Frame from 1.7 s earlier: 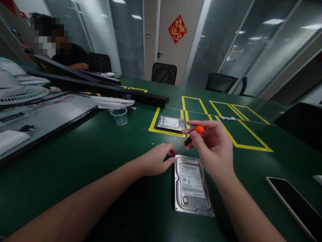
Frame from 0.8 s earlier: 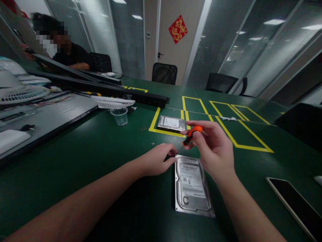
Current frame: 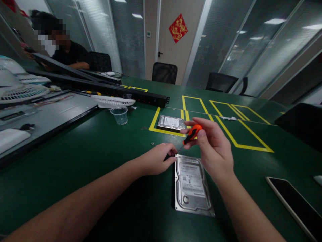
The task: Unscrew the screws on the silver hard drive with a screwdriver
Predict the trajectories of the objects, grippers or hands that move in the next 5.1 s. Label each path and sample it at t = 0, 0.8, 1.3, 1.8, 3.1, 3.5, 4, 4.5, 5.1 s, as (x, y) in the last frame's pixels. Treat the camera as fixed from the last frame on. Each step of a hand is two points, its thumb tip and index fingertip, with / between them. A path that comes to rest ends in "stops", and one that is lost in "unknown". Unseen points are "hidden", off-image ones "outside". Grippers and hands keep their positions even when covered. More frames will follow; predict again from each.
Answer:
right hand: (197, 131)/(194, 120) (194, 132)/(196, 125) (198, 130)/(195, 124) (200, 130)/(193, 123) (193, 132)/(201, 127) (200, 131)/(195, 123) (204, 130)/(194, 124) stops

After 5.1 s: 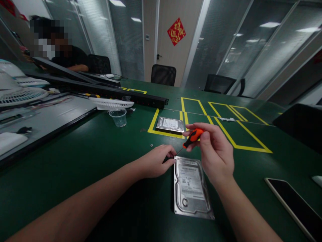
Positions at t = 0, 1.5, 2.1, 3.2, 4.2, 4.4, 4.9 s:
right hand: (200, 133)/(194, 127) (193, 134)/(197, 129) (194, 135)/(195, 127) (194, 135)/(195, 128) (197, 135)/(193, 128) (190, 138)/(198, 132) (196, 135)/(195, 129)

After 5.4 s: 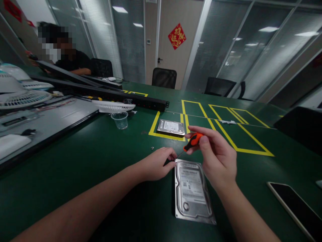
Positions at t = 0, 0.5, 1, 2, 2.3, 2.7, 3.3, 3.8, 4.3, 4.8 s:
right hand: (201, 137)/(193, 128) (203, 138)/(193, 129) (193, 140)/(199, 134) (202, 138)/(192, 129) (193, 141)/(198, 136) (203, 137)/(194, 130) (202, 137)/(194, 129) (202, 137)/(194, 130) (194, 140)/(197, 132) (194, 140)/(196, 133)

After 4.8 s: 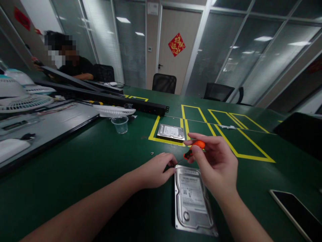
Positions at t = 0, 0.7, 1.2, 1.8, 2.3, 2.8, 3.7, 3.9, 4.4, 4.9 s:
right hand: (193, 147)/(196, 140) (195, 146)/(200, 141) (202, 144)/(194, 135) (204, 144)/(195, 135) (204, 145)/(197, 138) (196, 146)/(200, 140) (204, 145)/(194, 136) (199, 146)/(196, 138) (203, 145)/(194, 136) (198, 147)/(198, 137)

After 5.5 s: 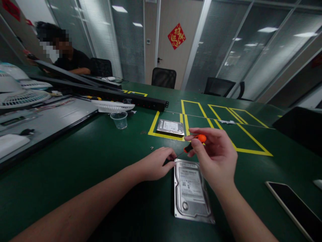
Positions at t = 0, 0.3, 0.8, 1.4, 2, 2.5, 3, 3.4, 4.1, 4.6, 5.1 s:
right hand: (193, 140)/(196, 132) (200, 138)/(194, 128) (198, 138)/(194, 131) (191, 140)/(197, 133) (193, 140)/(202, 136) (196, 139)/(198, 135) (202, 139)/(194, 128) (191, 141)/(199, 134) (189, 142)/(200, 136) (197, 140)/(197, 133) (203, 138)/(193, 130)

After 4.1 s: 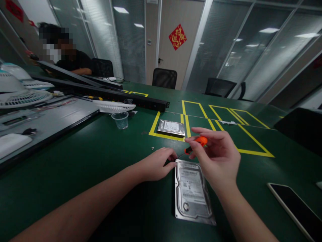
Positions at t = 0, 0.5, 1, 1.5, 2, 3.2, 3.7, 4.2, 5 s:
right hand: (191, 143)/(201, 137) (198, 141)/(198, 134) (205, 139)/(194, 130) (193, 140)/(198, 133) (197, 140)/(197, 134) (204, 138)/(194, 128) (197, 140)/(193, 131) (192, 141)/(199, 135) (198, 139)/(195, 130)

